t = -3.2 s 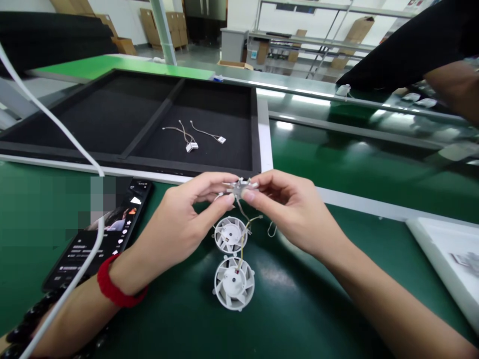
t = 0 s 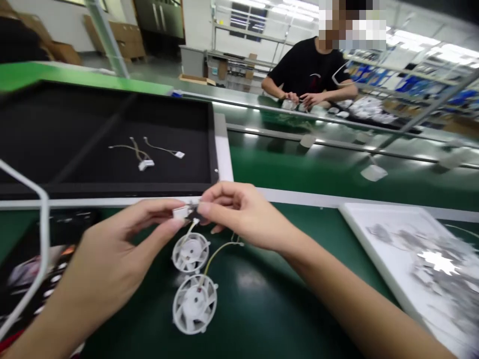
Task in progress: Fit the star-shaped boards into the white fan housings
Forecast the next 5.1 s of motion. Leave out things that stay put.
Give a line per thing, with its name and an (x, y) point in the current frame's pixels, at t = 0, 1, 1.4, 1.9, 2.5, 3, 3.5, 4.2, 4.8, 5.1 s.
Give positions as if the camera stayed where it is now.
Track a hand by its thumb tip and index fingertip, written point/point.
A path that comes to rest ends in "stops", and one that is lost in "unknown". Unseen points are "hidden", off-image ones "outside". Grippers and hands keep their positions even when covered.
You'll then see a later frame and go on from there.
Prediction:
white round fan housing: (191, 253) (191, 253) (191, 253) (191, 253) (191, 261) (186, 248) (179, 237) (154, 246) stops
star-shaped board with wire: (192, 209) (182, 216) (181, 225) (188, 230) (213, 191) (164, 247) (193, 224) (184, 222) (167, 226) (167, 235)
right hand: (181, 224)/(200, 211) (174, 222)/(190, 220) (193, 215)/(175, 211) (187, 214)/(179, 215) (207, 188)/(218, 206) (151, 242)/(179, 258) (177, 225)/(203, 231) (171, 227)/(189, 232) (175, 229)/(172, 242) (174, 237)/(187, 250)

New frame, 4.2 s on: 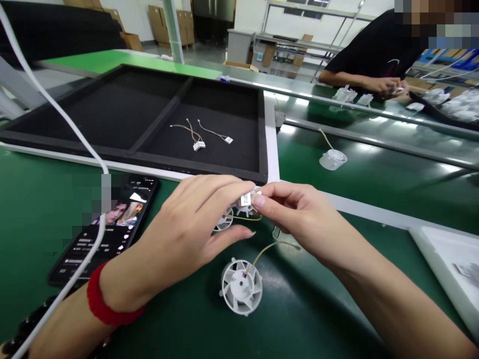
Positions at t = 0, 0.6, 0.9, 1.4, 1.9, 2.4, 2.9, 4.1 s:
star-shaped board with wire: (248, 202) (227, 203) (221, 211) (218, 217) stops
left hand: (253, 222)/(249, 187) (233, 214)/(231, 194) (222, 219)/(225, 204) (225, 224)/(219, 215) (218, 227)/(223, 216) (225, 226)/(226, 215) (226, 228)/(224, 210) (225, 225)/(223, 214)
right hand: (238, 205)/(251, 214) (233, 208)/(227, 219) (226, 215)/(237, 230) (221, 222)/(232, 228) (233, 224)/(231, 229) (240, 217)/(234, 223) (245, 222)/(237, 225) (216, 237)/(221, 217)

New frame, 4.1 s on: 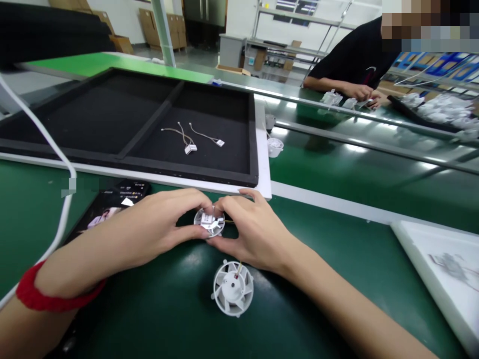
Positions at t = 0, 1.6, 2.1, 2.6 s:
white round fan housing: (210, 222) (287, 208) stops
white round fan housing: (232, 288) hidden (236, 232) (224, 235)
star-shaped board with wire: (210, 219) (290, 204) stops

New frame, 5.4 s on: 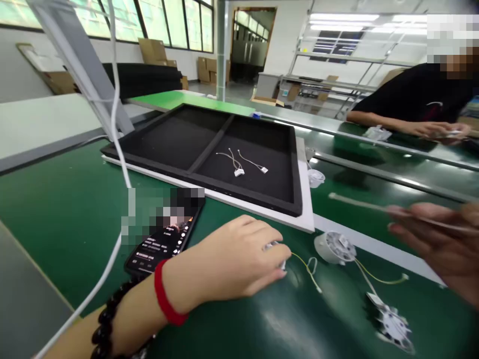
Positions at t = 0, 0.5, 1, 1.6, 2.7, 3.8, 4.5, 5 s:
star-shaped board with wire: hidden hidden (352, 243) (312, 247) (305, 238) (304, 239) (292, 245) (286, 245)
left hand: (288, 272)/(285, 261) (161, 245)/(157, 218) (164, 251)/(169, 227) (291, 272)/(307, 236) (252, 265)/(251, 270) (217, 275)/(204, 292) (293, 262)/(308, 230) (286, 257)/(295, 235)

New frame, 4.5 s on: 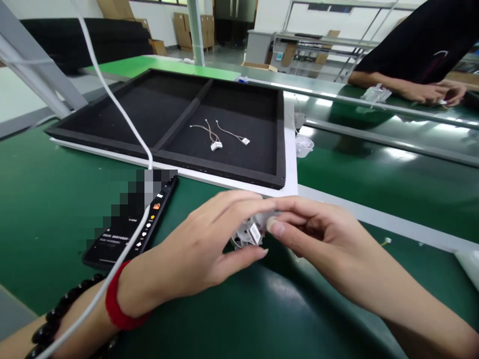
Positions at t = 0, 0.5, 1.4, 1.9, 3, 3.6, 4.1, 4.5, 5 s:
star-shaped board with wire: (259, 222) (255, 222) (241, 229) (244, 224) (252, 231) (256, 216) (247, 228) stops
left hand: (261, 241)/(278, 203) (254, 236)/(265, 211) (257, 216)/(261, 211) (257, 215)/(253, 194) (274, 232)/(256, 226) (259, 235)/(253, 196) (261, 242)/(245, 217) (252, 246)/(245, 227) (253, 251)/(251, 218)
right hand: (257, 224)/(248, 217) (263, 223)/(252, 211) (257, 237)/(249, 200) (264, 231)/(246, 223) (264, 226)/(256, 254) (268, 217)/(273, 245) (258, 220)/(263, 239) (257, 221)/(266, 237) (258, 219)/(264, 234)

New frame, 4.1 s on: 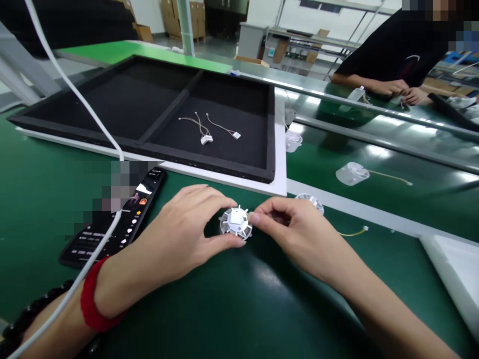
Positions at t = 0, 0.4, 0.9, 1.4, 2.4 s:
star-shaped board with wire: (237, 220) (236, 222) (236, 223) (227, 224) (229, 225)
left hand: (249, 233)/(234, 210) (242, 238)/(235, 220) (242, 243)/(240, 211) (231, 241)/(237, 212) (231, 237)/(240, 219)
right hand: (248, 212)/(252, 231) (247, 213)/(255, 229) (247, 212)/(253, 226) (256, 222)/(248, 231) (252, 233)/(246, 235)

